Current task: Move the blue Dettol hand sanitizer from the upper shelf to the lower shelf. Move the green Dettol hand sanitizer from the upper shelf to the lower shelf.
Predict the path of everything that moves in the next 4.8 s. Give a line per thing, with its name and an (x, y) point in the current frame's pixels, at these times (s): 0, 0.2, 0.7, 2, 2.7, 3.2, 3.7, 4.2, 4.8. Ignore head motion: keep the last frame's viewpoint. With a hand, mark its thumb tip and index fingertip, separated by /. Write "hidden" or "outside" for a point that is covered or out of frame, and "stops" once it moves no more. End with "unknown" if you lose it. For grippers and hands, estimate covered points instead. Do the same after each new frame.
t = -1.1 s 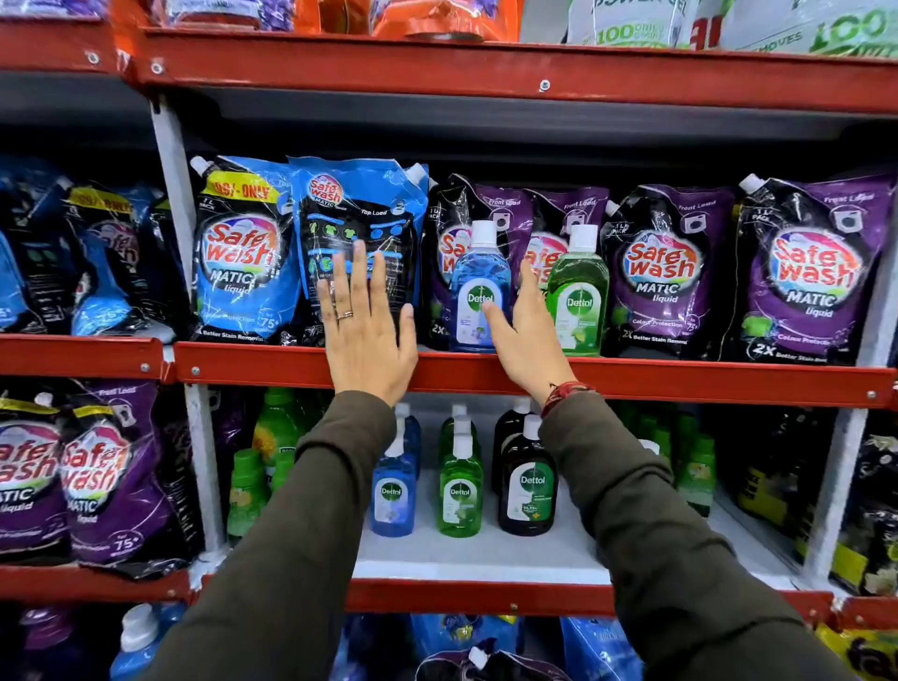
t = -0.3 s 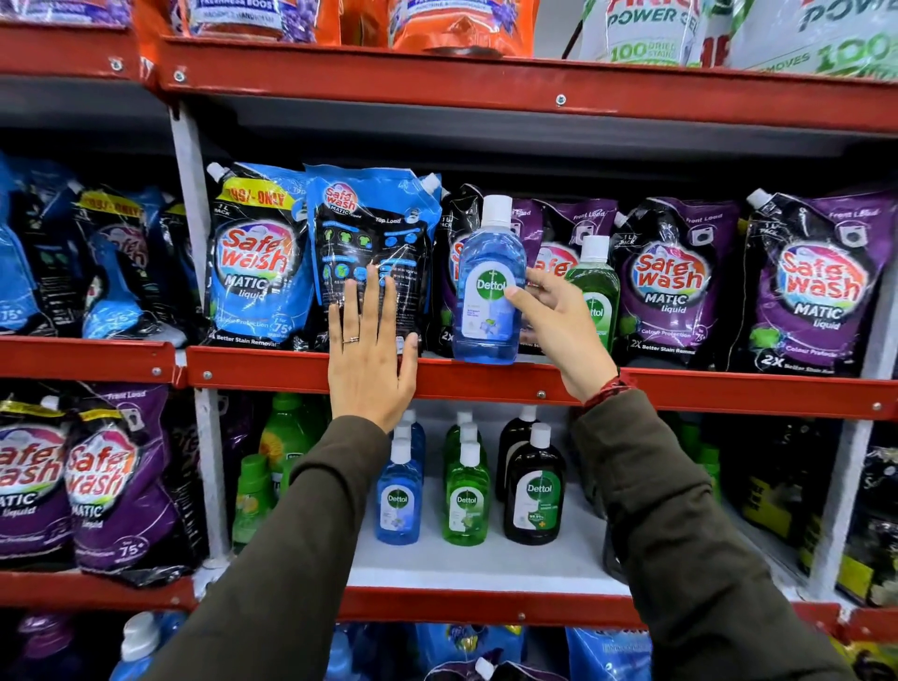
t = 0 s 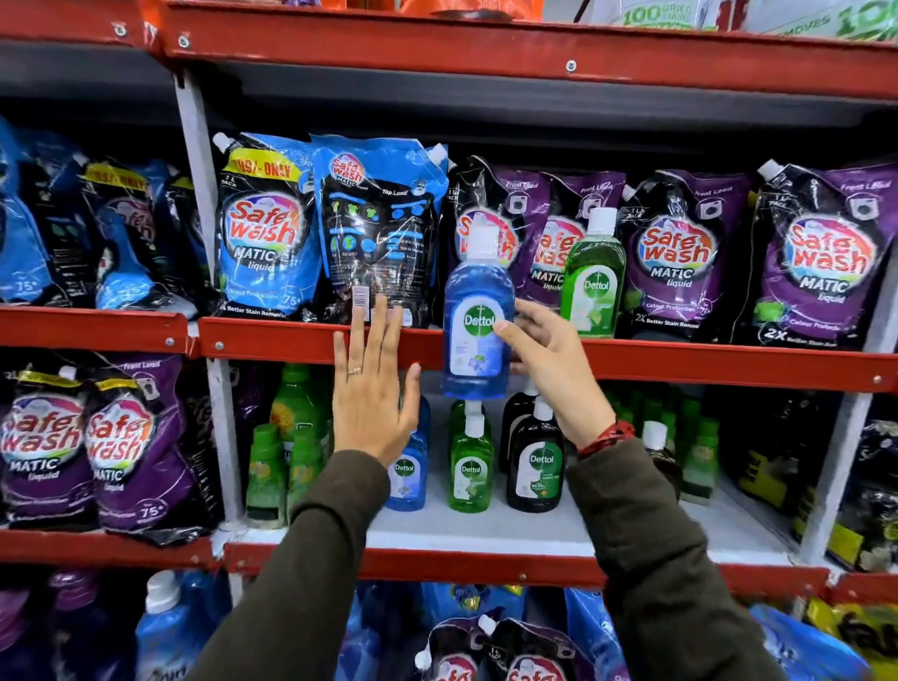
blue Dettol bottle: (478, 320) (462, 384) (421, 483) (397, 481) stops
green Dettol bottle: (593, 279) (593, 279) (593, 279) (593, 279) (593, 279) (598, 260) (583, 324) (516, 462) (474, 489)
left hand: (411, 365)/(391, 308) (396, 432)/(382, 378) (390, 532)/(363, 492) (472, 481)/(446, 427) (527, 355)/(510, 306) (528, 356)/(511, 306) (508, 392)/(498, 338) (468, 539)/(456, 495) (470, 567)/(446, 546)
right hand: (498, 322)/(498, 301) (482, 388)/(482, 365) (436, 490)/(441, 467) (508, 447)/(512, 422) (597, 294)/(633, 261) (607, 266)/(625, 245) (594, 336)/(605, 308) (526, 473)/(535, 445) (485, 497)/(493, 473)

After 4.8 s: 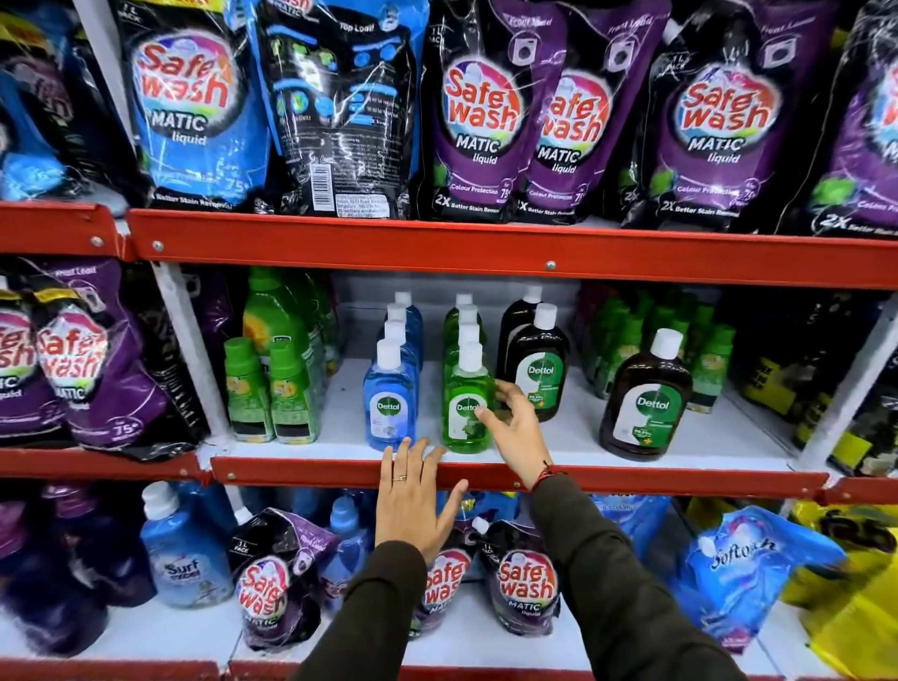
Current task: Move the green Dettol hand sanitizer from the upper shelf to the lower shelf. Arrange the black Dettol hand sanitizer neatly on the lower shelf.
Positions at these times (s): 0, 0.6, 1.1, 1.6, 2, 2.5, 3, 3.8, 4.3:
black Dettol bottle: (647, 400) (647, 400) (648, 401) (636, 402) (559, 389) (551, 394) (559, 396) (550, 396) (550, 396)
left hand: (462, 478)/(439, 458) (463, 478)/(438, 461) (465, 479)/(434, 468) (472, 480)/(436, 465) (473, 480)/(434, 462) (476, 484)/(437, 460) (563, 440)/(532, 389) (510, 421)/(499, 390) (451, 399)/(440, 375)
right hand: (480, 410)/(488, 386) (531, 403)/(541, 379) (644, 409)/(682, 399) (643, 417)/(655, 399) (571, 410)/(579, 387) (568, 414)/(572, 393) (597, 395)/(592, 381) (587, 414)/(572, 396) (491, 405)/(489, 387)

